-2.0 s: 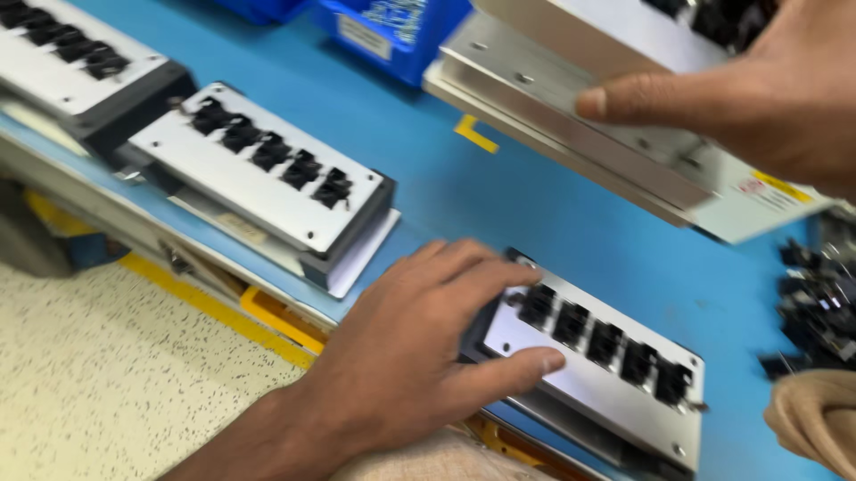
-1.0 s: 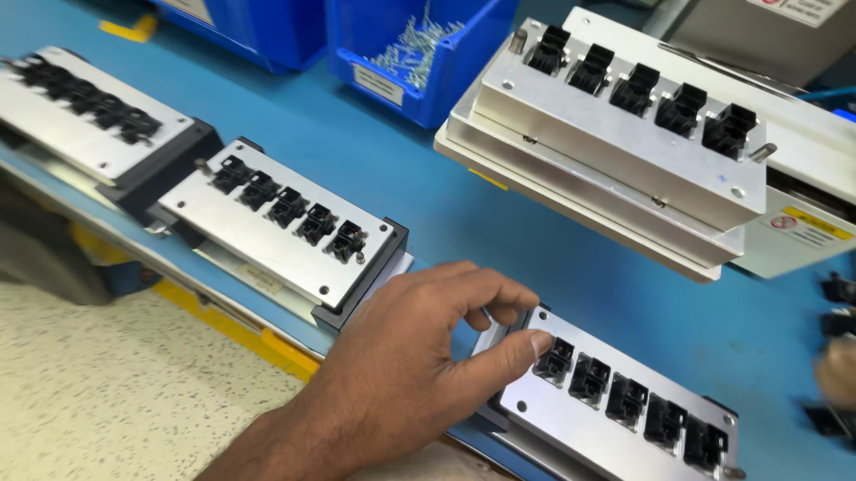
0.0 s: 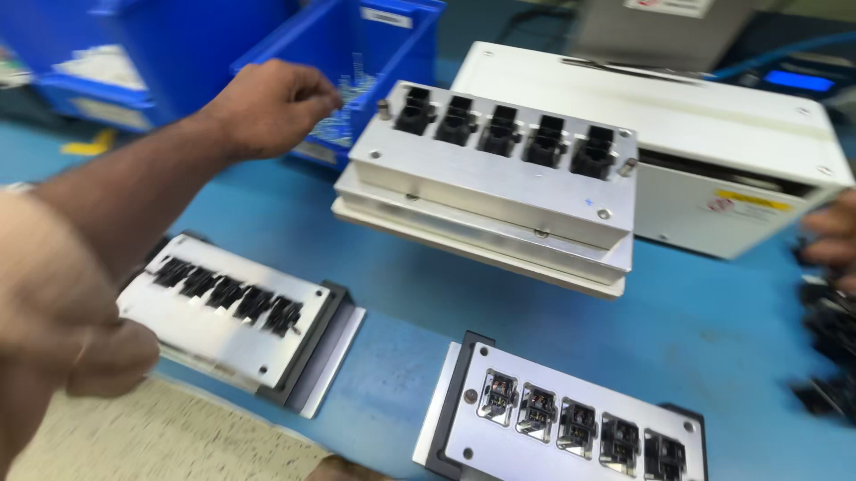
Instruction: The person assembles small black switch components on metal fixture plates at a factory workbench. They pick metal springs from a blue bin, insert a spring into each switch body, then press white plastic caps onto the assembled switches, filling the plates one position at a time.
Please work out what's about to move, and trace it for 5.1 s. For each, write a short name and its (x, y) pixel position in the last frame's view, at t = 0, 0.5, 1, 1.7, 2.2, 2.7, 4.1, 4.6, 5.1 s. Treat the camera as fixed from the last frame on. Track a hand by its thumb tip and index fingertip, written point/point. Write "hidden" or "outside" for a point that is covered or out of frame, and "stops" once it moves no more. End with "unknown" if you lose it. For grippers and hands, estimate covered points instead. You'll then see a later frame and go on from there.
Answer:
handful of metal springs: hidden hidden hidden (378, 70) (369, 58) hidden (223, 116) hidden hidden
left hand: (334, 107)/(336, 102) (386, 144)/(379, 134) (409, 68)/(391, 78) (346, 180)/(326, 180) (317, 197)/(301, 200) (307, 166)/(290, 173) (205, 62)/(238, 58) (223, 72)/(280, 63) (316, 150)/(363, 211)
right hand: (820, 248)/(830, 235) outside (779, 367)/(781, 352) (524, 351)/(567, 332) (532, 369)/(568, 345) (489, 352)/(523, 324) unknown

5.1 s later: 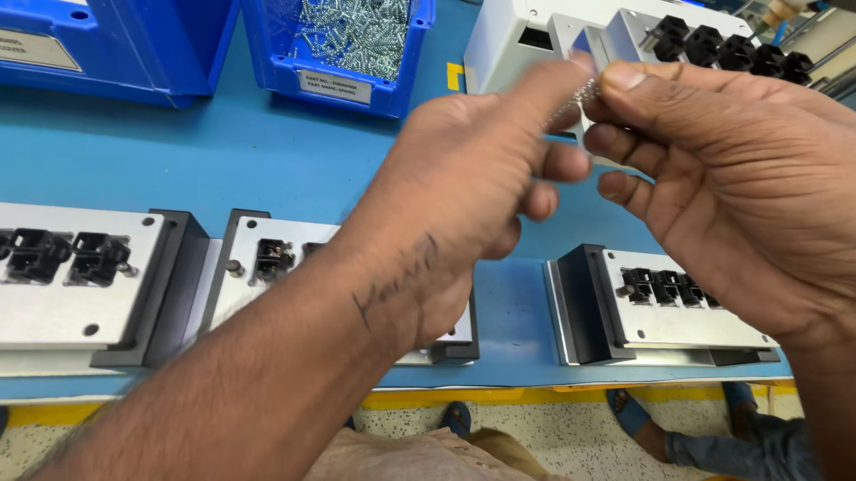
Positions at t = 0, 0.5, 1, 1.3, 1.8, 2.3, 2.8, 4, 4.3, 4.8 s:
handful of metal springs: hidden hidden (787, 322) (751, 300) (748, 292) (756, 296) (745, 297) (589, 308) (602, 314) (649, 286)
metal coil spring: (578, 99) (750, 236) (767, 279) (741, 284) (739, 284) (736, 281) (742, 286) (714, 282) (709, 279) hidden
left hand: (562, 75)/(567, 141) (732, 236)/(718, 280) (777, 325)/(773, 369) (739, 304)/(735, 348) (738, 295)/(730, 339) (747, 304)/(739, 344) (739, 301)/(729, 343) (604, 270)/(606, 271) (616, 283)/(624, 284) (675, 226)/(694, 226)
right hand: (632, 70)/(593, 95) (775, 212)/(727, 218) (786, 278)/(785, 269) (749, 280)/(753, 271) (747, 286)/(749, 276) (746, 280)/(750, 276) (746, 295)/(745, 284) (719, 285)/(722, 279) (715, 281)/(716, 275) (741, 292)/(728, 275)

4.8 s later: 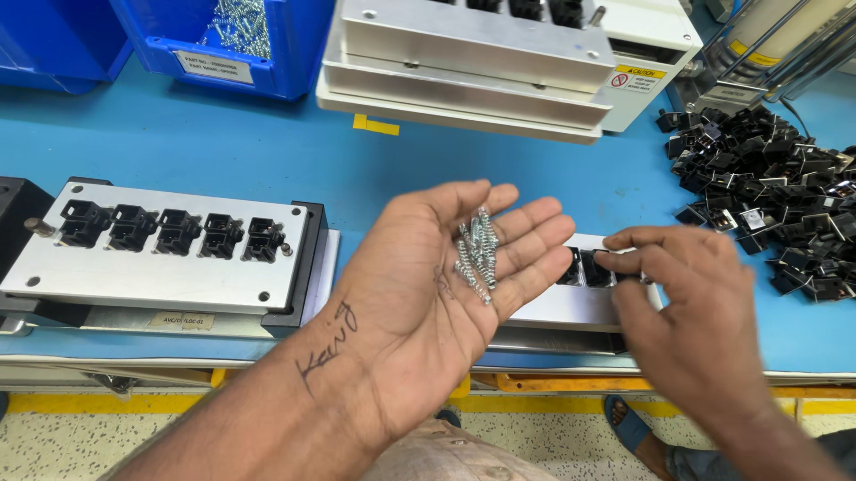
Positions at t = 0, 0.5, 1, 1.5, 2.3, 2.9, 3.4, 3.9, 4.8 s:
handful of metal springs: (476, 251) (495, 241) (505, 252) (511, 301) (469, 315) (486, 282) (500, 253) (515, 221) hidden
metal coil spring: hidden hidden (541, 183) (581, 192) (606, 252) hidden hidden (600, 257) (600, 257)
metal coil spring: hidden hidden hidden hidden (520, 212) (557, 203) (570, 232) (600, 226) (544, 252)
left hand: (485, 182)/(531, 187) (491, 183)/(512, 155) (506, 170)/(541, 172) (556, 207)/(582, 251) (494, 211)/(522, 244) (540, 203)/(556, 257) (559, 256)/(543, 296) (520, 195)/(514, 238) (475, 229)/(463, 259)
right hand: (622, 267)/(605, 248) (527, 262)/(542, 231) (581, 192)/(566, 178) (621, 186)/(604, 169) (590, 259)/(595, 244) (596, 211)/(591, 199) (595, 223)/(580, 222) (611, 216)/(609, 206) (558, 248)/(560, 234)

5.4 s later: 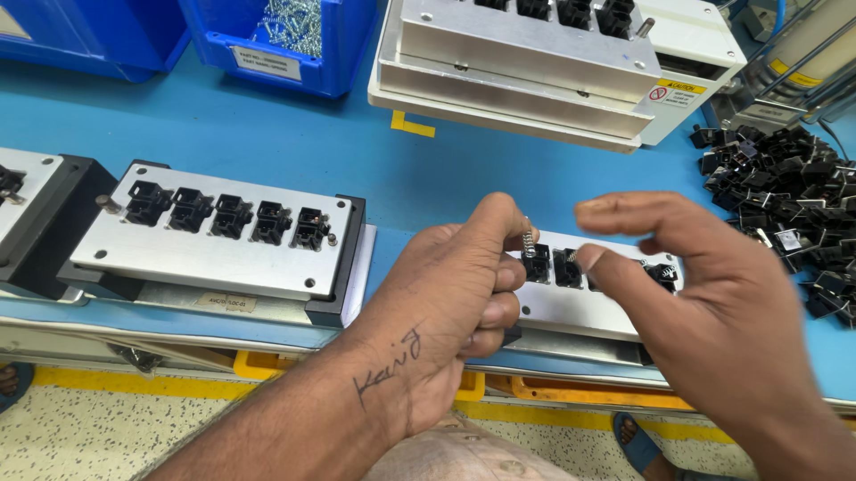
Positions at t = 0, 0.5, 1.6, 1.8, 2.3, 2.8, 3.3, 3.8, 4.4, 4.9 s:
handful of metal springs: hidden hidden (454, 247) (470, 243) (446, 260) (447, 262) (447, 215) (399, 160) (426, 158) (436, 195)
metal coil spring: (528, 238) (542, 248) hidden hidden (571, 256) stops
metal coil spring: hidden hidden hidden (482, 225) (565, 89) outside (627, 8) hidden hidden hidden
metal coil spring: hidden hidden hidden hidden hidden hidden hidden (427, 127) (446, 113) outside
left hand: (519, 232)/(510, 257) (529, 252)/(531, 271) (448, 207)/(477, 196) (463, 189)/(487, 174) (443, 209)/(471, 212) (445, 211)/(484, 230) (446, 161)/(487, 180) (407, 88)/(456, 94) (440, 73)/(478, 94) (466, 137)/(470, 164)
right hand: (576, 269)/(572, 234) (565, 247)/(574, 231) (558, 246)/(546, 215) (505, 255)/(501, 213) (593, 164)/(581, 140) outside (652, 13)/(649, 10) (474, 141)/(487, 116) (484, 102)/(519, 63) outside

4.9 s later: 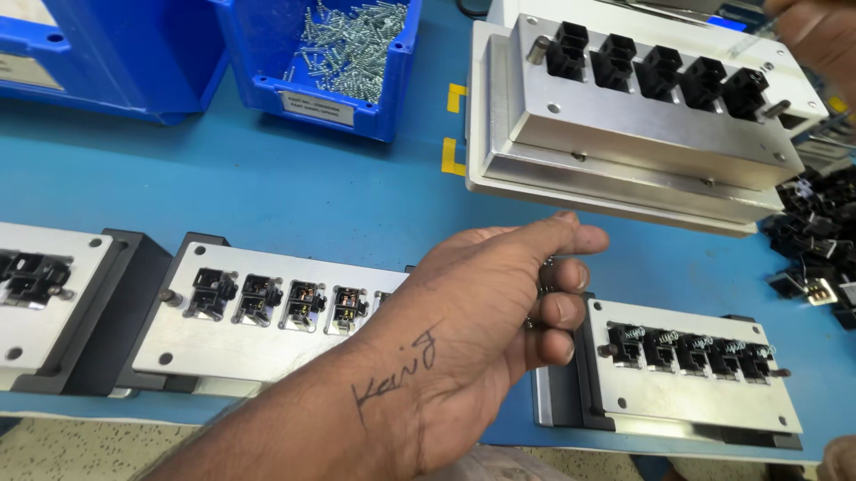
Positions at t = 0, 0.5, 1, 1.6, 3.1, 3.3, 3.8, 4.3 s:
handful of metal springs: (543, 287) (570, 291) (471, 212) (350, 115) (380, 235) (383, 201) hidden hidden
metal coil spring: (749, 40) (710, 67) (718, 61) stops
metal coil spring: hidden hidden hidden hidden outside (640, 27) (628, 42) hidden
metal coil spring: hidden hidden hidden hidden hidden hidden (387, 93) outside
left hand: (584, 230)/(582, 254) (595, 204)/(648, 249) (699, 130)/(734, 250) (332, 31)/(369, 28) (358, 170)/(368, 182) (338, 171)/(370, 175) (352, 60)/(368, 23) outside
right hand: (758, 55)/(769, 43) (746, 77)/(749, 64) (748, 119)/(715, 104) (710, 49)/(695, 44) (658, 39)/(656, 5) (669, 37)/(662, 18) (654, 53)/(628, 40) (511, 4)/(507, 6)

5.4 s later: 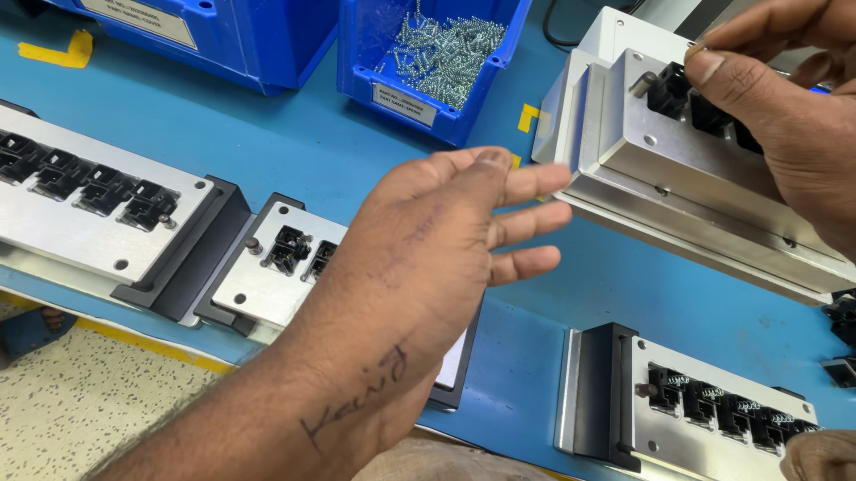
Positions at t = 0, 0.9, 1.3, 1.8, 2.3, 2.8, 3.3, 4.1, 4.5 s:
metal coil spring: (686, 59) (686, 79) (686, 79) hidden hidden hidden hidden hidden hidden
metal coil spring: hidden hidden (794, 249) (707, 314) (793, 429) (499, 317) (464, 303) (453, 305) hidden
handful of metal springs: hidden hidden hidden (449, 33) (425, 6) (413, 42) (368, 177) (370, 221) (378, 246)
left hand: (493, 147)/(529, 169) (460, 32)/(435, 56) (454, 89)/(430, 86) (319, 169)/(301, 165) (299, 149)/(283, 146) outside/(389, 7) (349, 128)/(390, 149) (374, 179)/(417, 197) (388, 204)/(434, 210)
right hand: (703, 76)/(714, 58) outside/(816, 109) outside (843, 301)/(833, 293) outside (534, 331)/(533, 304) (480, 316)/(493, 303) (480, 307)/(469, 275) (378, 256)/(406, 213)

